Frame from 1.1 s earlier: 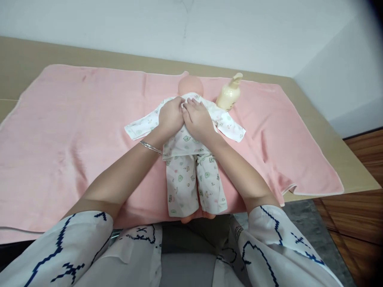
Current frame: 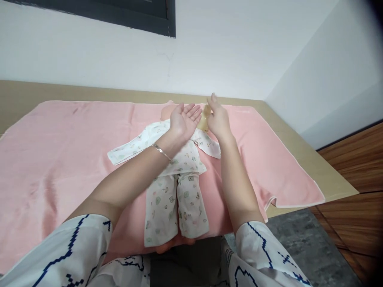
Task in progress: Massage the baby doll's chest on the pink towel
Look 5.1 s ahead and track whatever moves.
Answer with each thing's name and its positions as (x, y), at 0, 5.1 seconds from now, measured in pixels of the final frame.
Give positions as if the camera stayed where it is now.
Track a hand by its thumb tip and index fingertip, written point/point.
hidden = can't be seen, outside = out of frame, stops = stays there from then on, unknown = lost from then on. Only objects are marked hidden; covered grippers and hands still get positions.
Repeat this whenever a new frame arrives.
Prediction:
left hand: (182, 102)/(193, 102) (147, 108)/(157, 103)
right hand: (212, 112)/(206, 95) (138, 143)/(134, 126)

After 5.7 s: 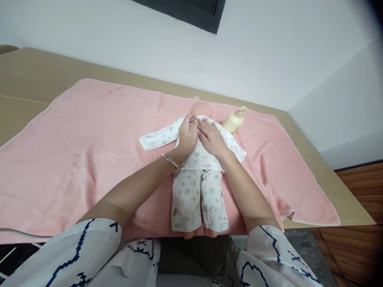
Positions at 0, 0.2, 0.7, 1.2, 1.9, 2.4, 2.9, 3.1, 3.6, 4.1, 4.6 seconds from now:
left hand: (194, 121)/(197, 117) (195, 123)/(198, 119) (196, 124)/(200, 121) (199, 127)/(202, 123) (198, 131)/(201, 125) (198, 128)/(194, 120) (198, 130)/(195, 122) (200, 133)/(198, 126) (198, 131)/(196, 122) (201, 133)/(199, 122) (199, 131)/(200, 124)
right hand: (199, 133)/(194, 124) (200, 132)/(204, 121) (201, 132)/(204, 122) (204, 132)/(205, 123) (204, 130)/(202, 127) (204, 137)/(204, 128) (205, 134)/(205, 128) (205, 132)/(205, 126) (204, 136)/(200, 134) (207, 131)/(207, 122) (206, 136)/(202, 133)

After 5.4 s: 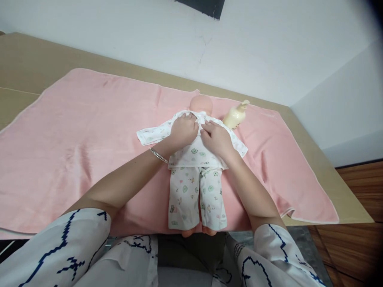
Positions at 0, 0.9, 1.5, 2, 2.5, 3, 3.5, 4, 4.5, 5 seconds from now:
left hand: (194, 122)/(195, 121) (198, 125)/(196, 117) (198, 128)/(200, 121) (197, 127)/(197, 116) (198, 128)/(199, 125) (200, 133)/(201, 133) (197, 126)/(197, 117) (197, 125)/(196, 116) (197, 128)/(197, 123) (200, 126)/(197, 120)
right hand: (203, 130)/(197, 129) (204, 127)/(204, 117) (203, 129)/(205, 116) (204, 130)/(202, 126) (204, 131)/(202, 122) (207, 126)/(206, 116) (204, 127)/(206, 116) (205, 127)/(206, 116) (205, 129)/(208, 121) (208, 131)/(204, 126)

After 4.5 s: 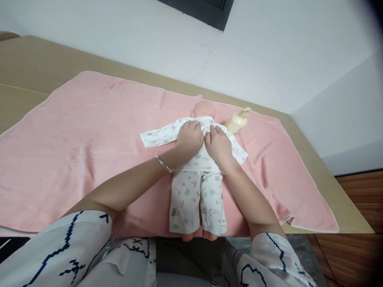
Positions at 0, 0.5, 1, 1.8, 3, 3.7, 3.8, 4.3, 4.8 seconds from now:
left hand: (200, 132)/(200, 127) (202, 130)/(200, 124) (204, 138)/(204, 132) (204, 137)/(204, 129) (202, 132)/(203, 122) (201, 131)/(198, 120) (204, 134)/(201, 123) (204, 130)/(200, 118) (205, 132)/(200, 121)

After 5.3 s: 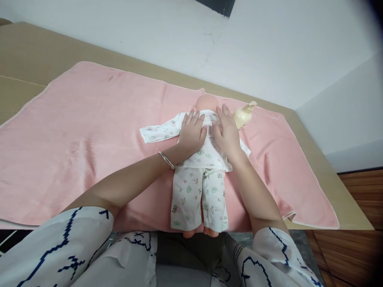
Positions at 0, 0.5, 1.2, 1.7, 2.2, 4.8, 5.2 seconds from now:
left hand: (204, 127)/(204, 116) (204, 126)/(203, 115) (210, 133)/(210, 117) (232, 95)/(243, 103) (226, 105)/(242, 110) unknown
right hand: (213, 123)/(213, 110) (208, 128)/(205, 117) (243, 113)/(247, 95) (247, 117)/(245, 102) (239, 113)/(237, 98) unknown

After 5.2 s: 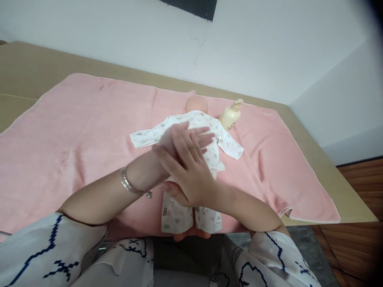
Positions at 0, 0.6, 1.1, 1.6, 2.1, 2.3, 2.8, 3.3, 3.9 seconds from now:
left hand: (175, 125)/(182, 110) (186, 120)/(191, 117) (185, 118)/(188, 113) (186, 120)/(189, 114) (192, 129)/(194, 119) (192, 124)/(194, 117) (194, 129)/(195, 124) (196, 131)/(194, 126) (192, 127)/(191, 117)
right hand: (157, 183)/(151, 148) (199, 126)/(202, 117) (196, 128)/(200, 117) (194, 132)/(196, 121) (200, 125)/(204, 115) (198, 128)/(201, 120) (200, 127)/(200, 118) (200, 127)/(201, 117) (198, 131)/(199, 119)

